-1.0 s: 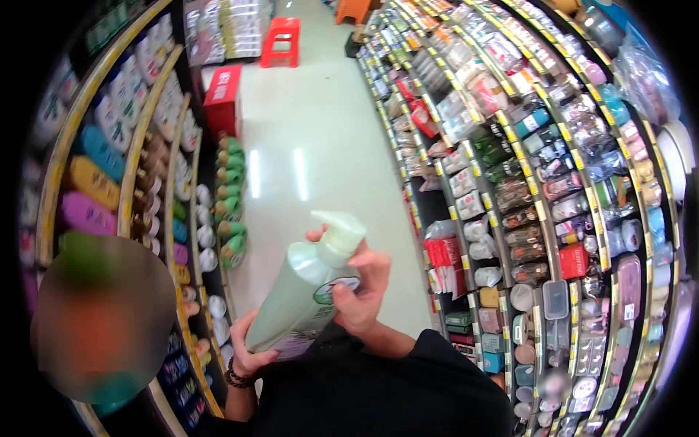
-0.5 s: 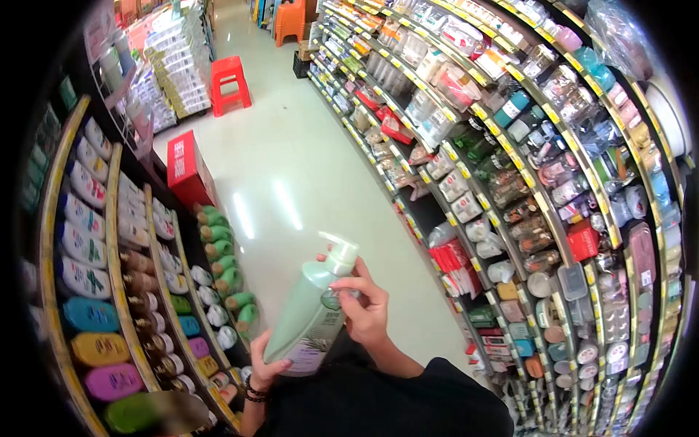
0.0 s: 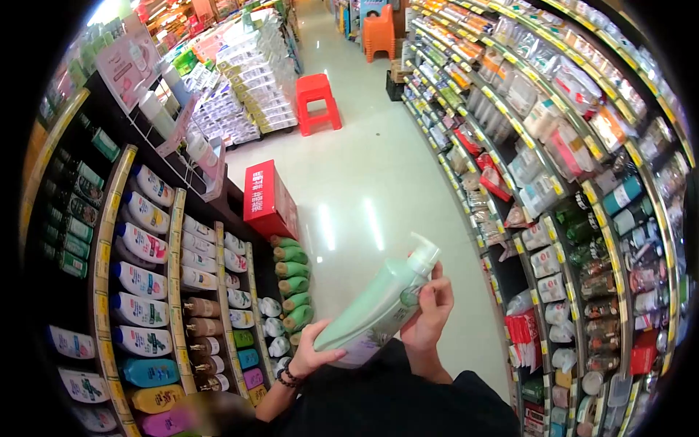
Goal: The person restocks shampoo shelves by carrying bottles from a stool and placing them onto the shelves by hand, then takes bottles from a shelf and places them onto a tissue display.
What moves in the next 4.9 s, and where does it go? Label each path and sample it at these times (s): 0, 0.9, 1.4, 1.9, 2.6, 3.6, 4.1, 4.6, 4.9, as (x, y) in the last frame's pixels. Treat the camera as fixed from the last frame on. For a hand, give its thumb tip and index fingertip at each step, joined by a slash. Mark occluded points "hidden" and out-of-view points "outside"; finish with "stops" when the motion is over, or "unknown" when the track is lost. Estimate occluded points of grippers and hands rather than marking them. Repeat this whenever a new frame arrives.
pale green pump shampoo bottle: (375, 309) (338, 110) (321, 93) (307, 59) (266, 56) (241, 44) (233, 27) stops
left hand: (343, 354)/(342, 328) (323, 130)/(330, 130) (310, 104)/(314, 109) (301, 68)/(300, 73) (269, 64)/(270, 67) (242, 44)/(239, 46) (236, 31)/(233, 30) stops
right hand: (425, 286)/(423, 292) (361, 84)/(366, 84) (339, 76)/(341, 73) (320, 46)/(321, 46) (265, 48)/(265, 45) (242, 45)/(242, 46) (235, 28)/(237, 24) (237, 33)/(241, 28) (239, 34)/(242, 29)

